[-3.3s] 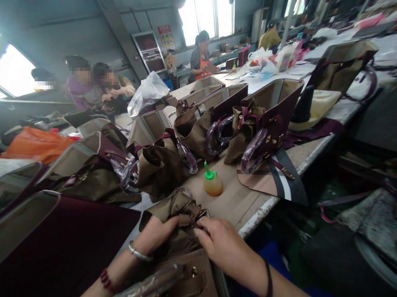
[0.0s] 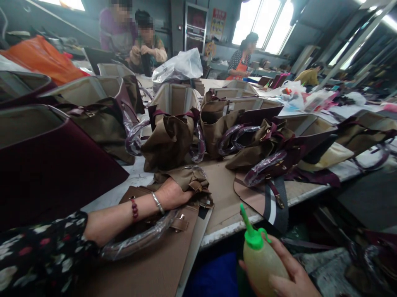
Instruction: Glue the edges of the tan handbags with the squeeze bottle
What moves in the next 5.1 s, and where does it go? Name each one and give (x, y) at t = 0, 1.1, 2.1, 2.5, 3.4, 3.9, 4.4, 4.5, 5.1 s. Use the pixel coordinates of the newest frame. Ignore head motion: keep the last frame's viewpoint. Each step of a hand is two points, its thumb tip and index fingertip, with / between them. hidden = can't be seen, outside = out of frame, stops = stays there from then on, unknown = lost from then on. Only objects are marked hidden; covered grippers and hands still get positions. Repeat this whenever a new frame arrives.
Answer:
tan handbag with olive lining: (155, 247) (157, 249) (158, 247) (157, 248) (157, 249) (156, 250) (157, 250) (157, 249) (165, 235)
glue squeeze bottle with green nozzle: (262, 262) (249, 220) (244, 229) (245, 224) (242, 231) (241, 237) (231, 282) (238, 260) (250, 224)
right hand: (272, 265)/(250, 233) (248, 226)/(240, 214) (250, 236)/(235, 229) (250, 235)/(239, 225) (246, 237)/(236, 228) (247, 252)/(233, 245) (243, 278)/(225, 270) (245, 266)/(229, 257) (251, 228)/(239, 221)

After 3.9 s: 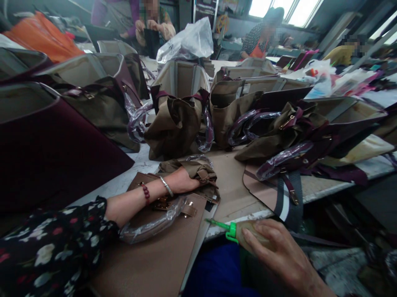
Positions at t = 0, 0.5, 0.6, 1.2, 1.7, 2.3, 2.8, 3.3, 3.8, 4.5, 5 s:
tan handbag with olive lining: (160, 239) (160, 240) (160, 239) (169, 225) (163, 232) (163, 236) (159, 240) (155, 245) (156, 242) (147, 261) (140, 210)
glue squeeze bottle with green nozzle: (251, 235) (237, 281) (246, 258) (260, 221) (250, 242) (247, 235) (234, 281) (256, 281) (259, 248) outside (247, 286)
left hand: (209, 180)/(212, 181) (209, 180)/(211, 180) (209, 179)/(210, 178) (209, 179)/(209, 177) (209, 180)/(209, 181) (210, 180)/(210, 183) (211, 181)/(210, 180) (208, 178)/(211, 173) (207, 177)/(212, 175) (209, 177)/(214, 172) (202, 145)/(210, 145)
right hand: (258, 252)/(241, 242) (251, 277)/(232, 267) (254, 266)/(237, 254) (263, 227)/(249, 217) (257, 250)/(239, 239) (251, 237)/(239, 225) (244, 283)/(225, 275) (258, 284)/(245, 265) (264, 251)/(251, 233) outside/(228, 289) unknown

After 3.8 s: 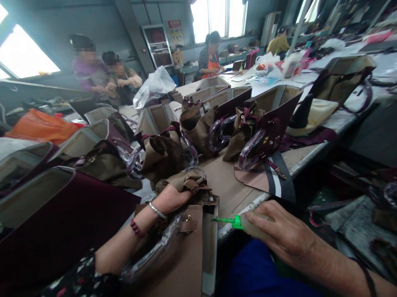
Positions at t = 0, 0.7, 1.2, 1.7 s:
tan handbag with olive lining: (174, 252) (169, 265) (149, 222) (155, 236)
glue squeeze bottle with green nozzle: (253, 224) (253, 274) (255, 258) (256, 242)
left hand: (198, 185)/(202, 182) (197, 184)/(201, 179) (175, 166)/(181, 164) (173, 174)/(182, 170)
right hand: (258, 225)/(244, 215) (261, 274)/(244, 269) unknown

